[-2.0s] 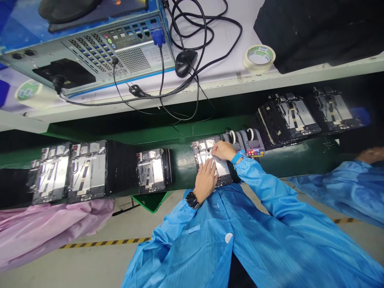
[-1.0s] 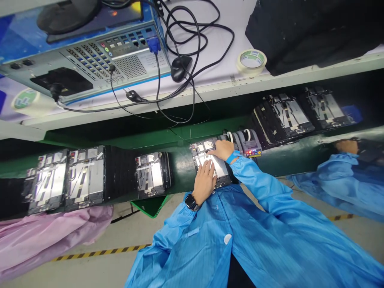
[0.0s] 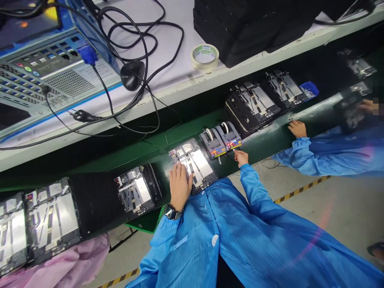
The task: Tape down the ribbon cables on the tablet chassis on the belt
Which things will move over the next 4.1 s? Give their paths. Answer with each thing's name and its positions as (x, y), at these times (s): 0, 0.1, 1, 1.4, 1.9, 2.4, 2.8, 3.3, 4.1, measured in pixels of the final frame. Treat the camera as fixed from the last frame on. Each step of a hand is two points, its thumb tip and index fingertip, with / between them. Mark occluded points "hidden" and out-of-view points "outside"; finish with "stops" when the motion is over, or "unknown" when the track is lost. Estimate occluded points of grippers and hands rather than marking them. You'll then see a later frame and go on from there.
short white tape strip: (235, 151) (236, 151) (242, 150) (213, 133) (193, 125) (191, 125) (185, 126) (184, 128) (184, 134)
left hand: (192, 175)/(186, 164) (191, 175)/(185, 165) (188, 168)/(187, 161) (196, 148)/(189, 139) stops
right hand: (234, 150)/(235, 152) (236, 151)/(237, 152) (235, 150)/(241, 149) (209, 145)/(216, 131) (197, 145)/(193, 125) (196, 143)/(192, 126) (196, 145)/(187, 126) (196, 145)/(186, 128) (197, 147)/(186, 135)

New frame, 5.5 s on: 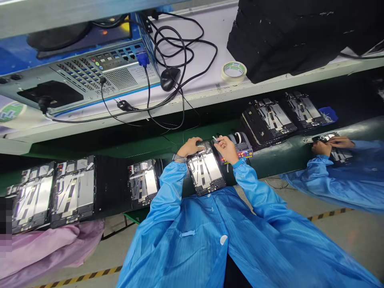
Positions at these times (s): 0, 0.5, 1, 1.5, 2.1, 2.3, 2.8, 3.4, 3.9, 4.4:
short white tape strip: (215, 139) (186, 151) (183, 150) (187, 145) (194, 157) (193, 157) (192, 157) (189, 161) stops
left hand: (204, 148)/(203, 142) (183, 159)/(181, 153) (188, 158)/(184, 155) (189, 158)/(184, 155) (189, 158)/(184, 155) (189, 158)/(184, 155) (189, 158)/(184, 155) (188, 159)/(183, 153) (188, 159)/(186, 153) (188, 158)/(189, 155)
right hand: (214, 145)/(216, 140) (193, 158)/(186, 152) (191, 154)/(182, 151) (192, 157)/(188, 149) (197, 164)/(196, 153) (196, 165)/(193, 152) (194, 160)/(195, 150) (193, 165)/(190, 159) (196, 157)/(191, 159) (196, 154)/(191, 158)

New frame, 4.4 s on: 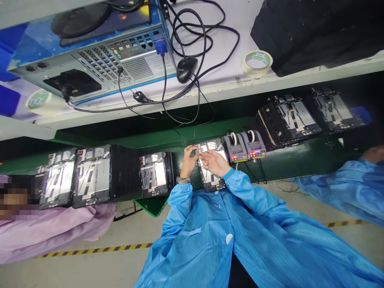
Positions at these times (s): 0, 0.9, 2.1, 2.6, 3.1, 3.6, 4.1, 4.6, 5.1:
tablet chassis with ribbon cables: (214, 165) (214, 165) (156, 175) (152, 176) (151, 171) stops
short white tape strip: (237, 166) (237, 166) (237, 166) (237, 166) (237, 166) (239, 166) (225, 161) (201, 153) (199, 155)
right hand: (208, 150)/(202, 153) (209, 157)/(200, 153) (168, 186)/(168, 178) (161, 178)/(162, 170) (198, 184)/(193, 185) (238, 161)/(239, 165) (228, 162)/(229, 163) (205, 157)/(206, 157) (207, 156)/(208, 156)

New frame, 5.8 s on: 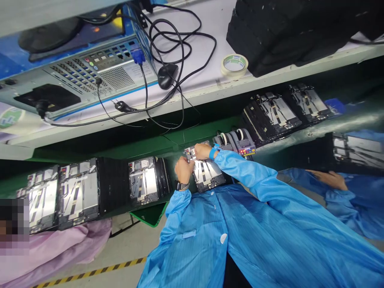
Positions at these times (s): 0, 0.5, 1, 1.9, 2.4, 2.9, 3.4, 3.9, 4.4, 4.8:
short white tape strip: (193, 158) (201, 156) (202, 157) hidden hidden hidden hidden hidden hidden hidden
short white tape strip: hidden hidden hidden hidden hidden (245, 157) (245, 157) (251, 158) (253, 158) (236, 144)
left hand: (192, 161)/(189, 161) (212, 177)/(209, 165) (212, 174)/(210, 163) (211, 175)/(209, 163) (204, 172)/(197, 161) (203, 173)/(197, 162) (203, 173)/(197, 162) (203, 173)/(198, 162) (202, 170)/(199, 162) (210, 151)/(206, 144)
right hand: (199, 157)/(199, 158) (204, 155)/(205, 155) (205, 156)/(207, 156) (198, 156)/(205, 152) (236, 154)/(239, 157) (244, 156)/(246, 159) (245, 157)/(246, 159) (248, 157)/(251, 158) (248, 157)/(252, 159) (229, 151)/(239, 142)

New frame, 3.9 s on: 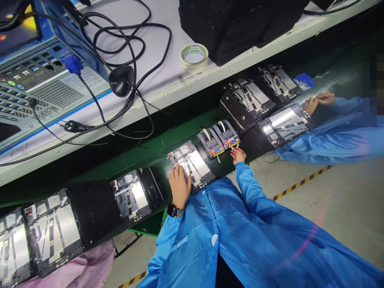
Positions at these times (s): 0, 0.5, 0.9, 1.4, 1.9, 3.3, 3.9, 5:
short white tape strip: (237, 147) (239, 148) (217, 138) (185, 128) (181, 136) (195, 129) (169, 153) (165, 155)
left hand: (190, 175)/(183, 165) (188, 173)/(185, 164) (193, 151)/(188, 145) (191, 149)/(185, 146) (190, 150)/(185, 146) (194, 150)/(185, 146) (167, 169)/(164, 168) (174, 160)/(171, 161)
right hand: (234, 147)/(237, 147) (234, 147)/(238, 148) (212, 147)/(221, 135) (193, 146)/(186, 128) (195, 148)/(183, 139) (196, 140)/(196, 130) (179, 159)/(169, 153) (177, 157)/(166, 156)

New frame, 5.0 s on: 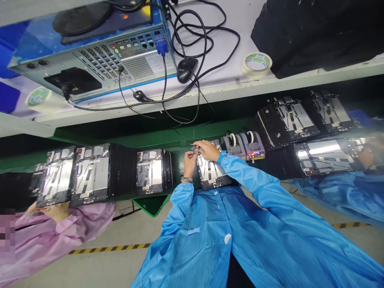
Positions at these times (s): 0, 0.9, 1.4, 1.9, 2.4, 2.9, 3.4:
tablet chassis with ribbon cables: (212, 165) (212, 165) (212, 165) (212, 165) (212, 165) (209, 165) (147, 173)
short white tape strip: (192, 145) (199, 155) (199, 154) (199, 153) hidden hidden hidden
left hand: (197, 153)/(194, 153) (197, 154)/(196, 150) (197, 154)/(198, 151) (197, 153)/(198, 150) (199, 152)/(198, 150) (202, 173)/(192, 164) unknown
right hand: (202, 151)/(193, 146) (204, 156)/(200, 154) (205, 149)/(200, 152) (207, 157)/(200, 153) (228, 161)/(224, 156) (220, 170)/(219, 160) (154, 182)/(156, 170)

